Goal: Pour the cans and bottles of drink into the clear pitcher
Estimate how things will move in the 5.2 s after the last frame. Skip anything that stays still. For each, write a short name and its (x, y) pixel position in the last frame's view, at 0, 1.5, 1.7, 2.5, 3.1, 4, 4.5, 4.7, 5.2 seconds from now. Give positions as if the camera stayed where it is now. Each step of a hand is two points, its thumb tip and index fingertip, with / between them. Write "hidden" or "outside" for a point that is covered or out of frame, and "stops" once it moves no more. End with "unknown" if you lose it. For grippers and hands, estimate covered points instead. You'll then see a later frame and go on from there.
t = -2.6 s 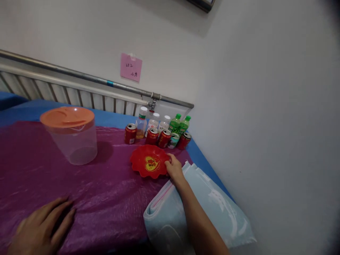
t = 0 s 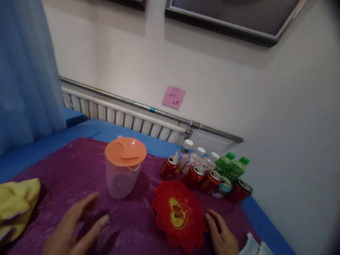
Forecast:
clear plastic pitcher: (123, 174) (123, 174) (123, 174) (123, 174) (133, 191) (133, 189) (134, 188) (138, 183) (136, 181)
orange pitcher lid: (126, 152) (126, 152) (126, 152) (126, 152) (134, 168) (129, 170) (129, 168) (158, 150) outside
right hand: (207, 213)/(205, 211) (219, 229)/(234, 192) (249, 235)/(297, 201) (224, 209)/(237, 177) (137, 159)/(142, 162) (140, 161)/(138, 166) (140, 156)/(138, 160) (160, 139)/(157, 134) (253, 232)/(255, 240)

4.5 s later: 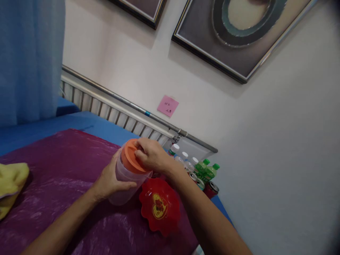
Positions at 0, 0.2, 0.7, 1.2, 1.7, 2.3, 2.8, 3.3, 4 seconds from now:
clear plastic pitcher: (126, 179) (130, 177) (136, 177) (136, 177) (133, 174) (132, 177) (130, 178) (131, 179) (128, 183)
orange pitcher lid: (134, 157) (160, 145) (223, 236) (219, 235) (210, 236) stops
red scalloped plastic bowl: (159, 205) (159, 205) (159, 205) (159, 205) (159, 206) (182, 166) (157, 139) (147, 143) (141, 156)
left hand: (137, 181)/(124, 148) (136, 180)/(123, 146) (143, 186)/(123, 145) (141, 185)/(121, 145) (136, 183)/(121, 147) (134, 180)/(120, 148) (135, 181)/(121, 148) (135, 181)/(122, 151) (132, 180)/(122, 167)
right hand: (139, 151)/(137, 154) (159, 138)/(156, 134) (215, 219)/(216, 226) (199, 226)/(200, 221) (176, 212)/(175, 217) (203, 177)/(201, 175) (178, 150)/(175, 148) (173, 161)/(172, 149) (170, 173)/(174, 157)

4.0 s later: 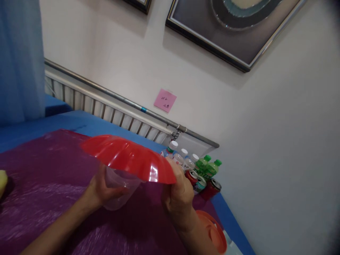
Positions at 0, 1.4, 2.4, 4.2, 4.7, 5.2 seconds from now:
clear plastic pitcher: (120, 187) hidden (125, 176) (133, 181) stops
red scalloped plastic bowl: (129, 158) (133, 163) (160, 201) (179, 211) stops
red drink can: (155, 168) (155, 168) (155, 168) (187, 192) (132, 222) (104, 144)
right hand: (165, 175)/(168, 157) (171, 171)/(167, 155) (176, 218)/(179, 218) (184, 192)/(195, 168) (141, 234)/(161, 192) (169, 201)/(170, 186)

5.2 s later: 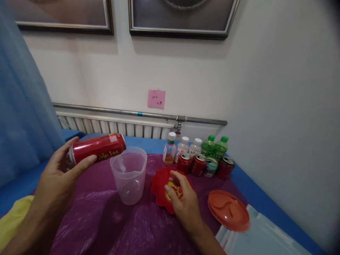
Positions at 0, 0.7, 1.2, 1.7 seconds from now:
red drink can: (97, 149) (122, 157) (125, 158) (125, 158)
left hand: (98, 151)/(79, 136) (130, 154)/(114, 136) (135, 158)/(123, 140) (136, 158)/(122, 140)
right hand: (170, 184)/(170, 172) (173, 189)/(171, 179) (171, 190)/(169, 181) (171, 190)/(169, 181)

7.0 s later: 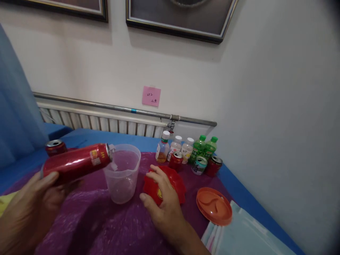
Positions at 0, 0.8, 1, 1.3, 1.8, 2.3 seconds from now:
right hand: (143, 195)/(144, 175) (154, 191)/(153, 182) (154, 192)/(152, 183) (153, 193)/(151, 184) stops

